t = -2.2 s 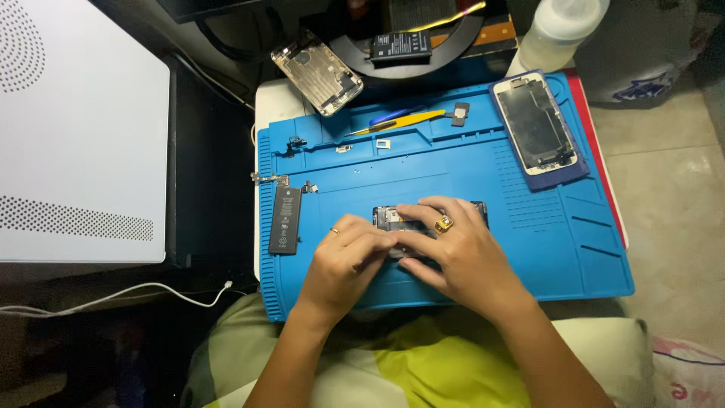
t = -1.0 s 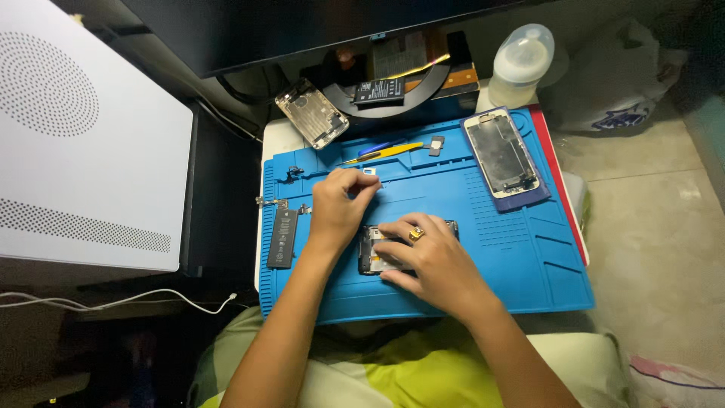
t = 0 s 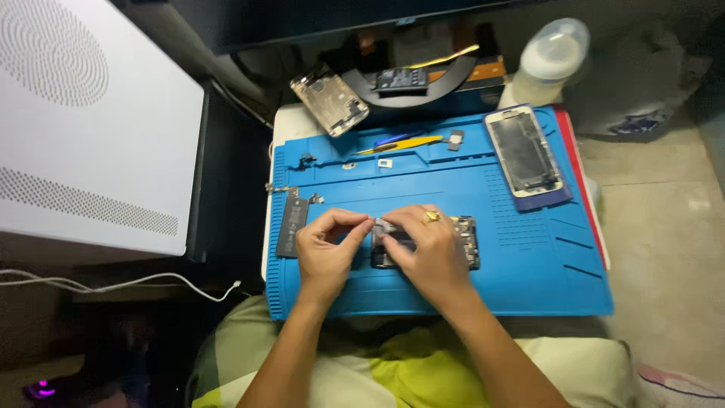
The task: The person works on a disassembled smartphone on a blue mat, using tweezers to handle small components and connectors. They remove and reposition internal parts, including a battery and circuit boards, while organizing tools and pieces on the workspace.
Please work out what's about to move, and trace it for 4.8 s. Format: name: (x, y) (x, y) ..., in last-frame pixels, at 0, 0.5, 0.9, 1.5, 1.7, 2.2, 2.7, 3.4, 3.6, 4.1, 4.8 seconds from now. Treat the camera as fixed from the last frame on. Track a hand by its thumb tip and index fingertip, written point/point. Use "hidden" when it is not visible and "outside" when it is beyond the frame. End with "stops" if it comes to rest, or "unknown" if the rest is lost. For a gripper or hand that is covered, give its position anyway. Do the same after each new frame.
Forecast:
left hand: (372, 222)/(368, 217) (373, 228)/(367, 222) (374, 229)/(369, 223) (363, 243)/(367, 239) (369, 248)/(372, 243) (372, 256)/(376, 252) (376, 259)/(378, 259) (379, 255)/(382, 256) (384, 258)/(385, 255) (382, 256)/(383, 254) (379, 261)/(383, 256)
right hand: (383, 234)/(383, 221) (381, 236)/(378, 228) (381, 233)/(380, 233) (385, 265)/(376, 232) (386, 262)/(378, 232) (387, 263)/(378, 234) stops

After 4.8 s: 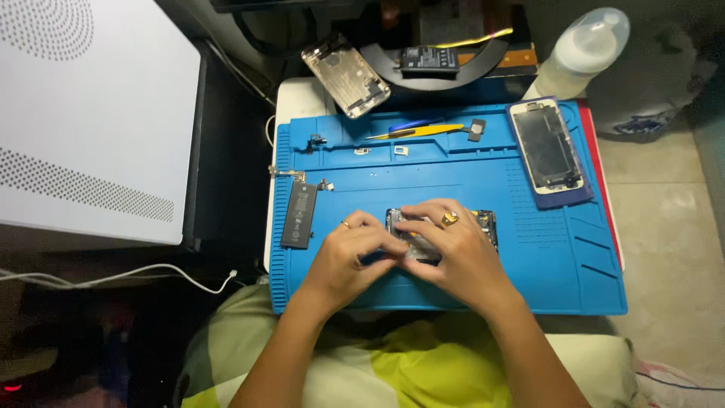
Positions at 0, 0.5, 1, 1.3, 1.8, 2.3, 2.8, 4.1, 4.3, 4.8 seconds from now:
small blue precision screwdriver: (372, 257) (373, 258) (369, 258) (367, 259) (373, 262) (355, 249) (354, 249) hidden hidden hidden
left hand: (398, 257)/(405, 252) (397, 256)/(407, 252) (398, 256)/(402, 258) (399, 255)/(403, 253) (396, 255)/(406, 255) (379, 233)/(391, 231) (375, 236)/(385, 233) (382, 245)/(390, 240) (382, 242)/(393, 241) (389, 241)/(401, 242)
right hand: (407, 258)/(399, 231) (407, 259)/(399, 231) (406, 257)/(399, 231) (405, 260)/(399, 230) (406, 260)/(398, 233) (407, 259)/(403, 243) (414, 244)/(416, 246) (434, 233)/(440, 238) (438, 234)/(443, 238) (437, 243)/(442, 252)

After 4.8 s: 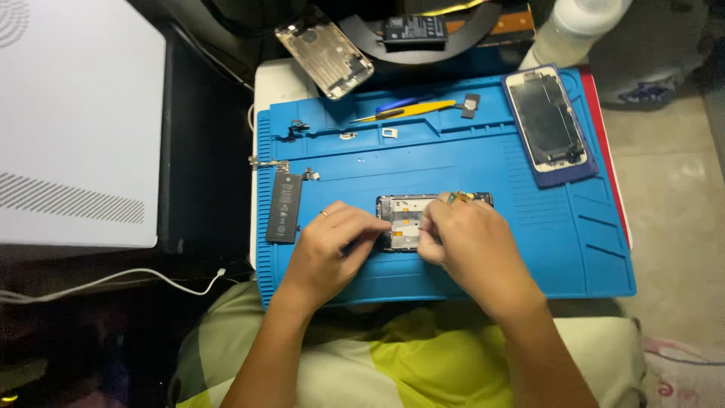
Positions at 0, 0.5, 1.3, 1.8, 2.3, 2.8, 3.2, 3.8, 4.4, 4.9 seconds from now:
small blue precision screwdriver: hidden hidden (351, 244) (353, 252) (356, 255) (357, 255) (358, 254) (355, 253) (354, 252) (340, 229)
left hand: (376, 230)/(389, 230) (395, 245)/(398, 247) (380, 237)/(381, 232) (382, 241)/(384, 243) (387, 244)/(390, 246) (389, 243)/(390, 246) (384, 245)/(388, 247) (383, 246)/(387, 247) (382, 244)/(388, 244) (373, 219)/(375, 217)
right hand: (429, 228)/(435, 237) (395, 243)/(402, 238) (399, 249)/(392, 213) stops

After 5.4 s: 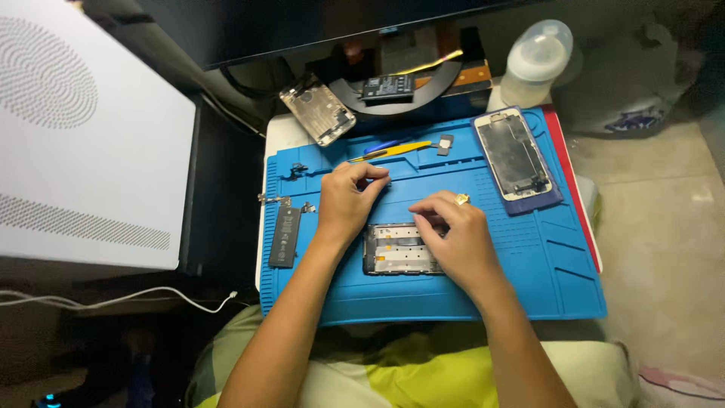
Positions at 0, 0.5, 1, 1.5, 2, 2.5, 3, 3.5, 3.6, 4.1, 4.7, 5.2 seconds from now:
left hand: (388, 178)/(388, 172) (381, 189)/(379, 183) (385, 178)/(386, 171) (384, 190)/(381, 183) (359, 233)/(354, 224) (361, 233)/(357, 227) (362, 233)/(357, 227) (348, 246)/(350, 242) (349, 251)/(352, 248) (352, 253)/(357, 249) (361, 257)/(361, 258) (363, 255)/(366, 257)
right hand: (413, 216)/(409, 212) (413, 216)/(407, 209) (416, 210)/(409, 207) (406, 213)/(401, 208) (362, 241)/(363, 231) (367, 238)/(365, 236) (368, 237)/(365, 238) (377, 234)/(369, 231) stops

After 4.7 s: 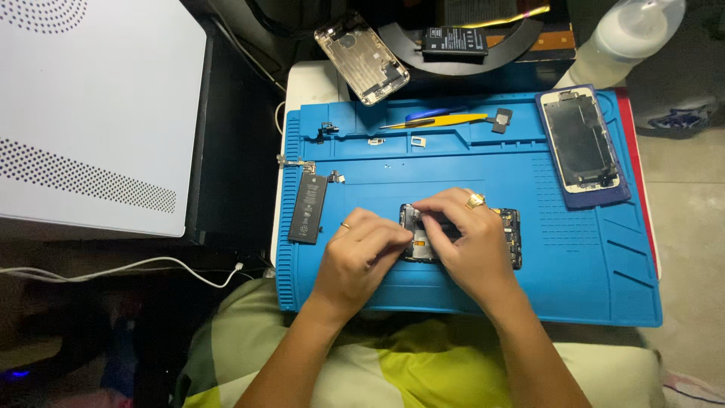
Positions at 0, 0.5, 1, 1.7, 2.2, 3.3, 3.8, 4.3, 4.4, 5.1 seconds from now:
left hand: (404, 239)/(408, 240) (407, 237)/(414, 240) (404, 239)/(412, 240) (403, 238)/(410, 240) (405, 240)/(410, 240) (408, 237)/(411, 239) (406, 238)/(411, 241) (404, 240)/(413, 242) (403, 240)/(410, 239) (406, 179)/(407, 176)
right hand: (426, 212)/(415, 208) (426, 212)/(415, 209) (426, 213)/(415, 209) (432, 211)/(417, 209) (436, 211)/(421, 207) (437, 210)/(419, 204) (435, 211)/(419, 205) (434, 210)/(419, 204) (435, 211)/(421, 206) (442, 208)/(429, 200)

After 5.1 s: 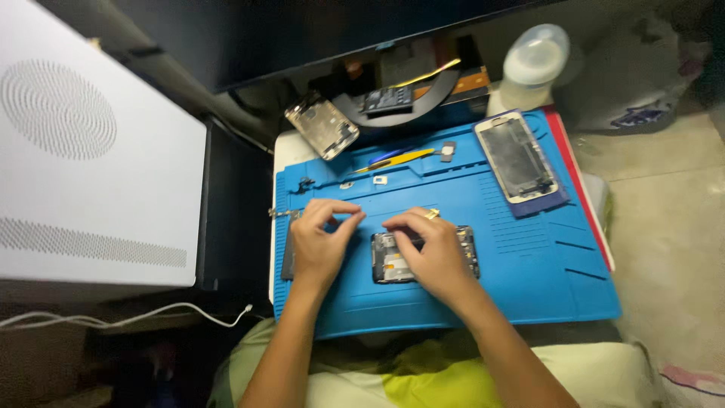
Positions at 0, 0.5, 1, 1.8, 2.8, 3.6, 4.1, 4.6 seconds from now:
left hand: (363, 213)/(360, 210) (370, 192)/(369, 187) (361, 223)/(354, 217) (358, 195)/(357, 189) (368, 237)/(362, 232) (366, 237)/(362, 233) (357, 235)/(354, 232) (339, 236)/(337, 233)
right hand: (396, 232)/(382, 227) (405, 226)/(392, 219) (388, 234)/(384, 221) (393, 228)/(385, 220) (376, 241)/(374, 236) (378, 238)/(378, 239) (397, 245)/(391, 224) (445, 279)/(431, 228)

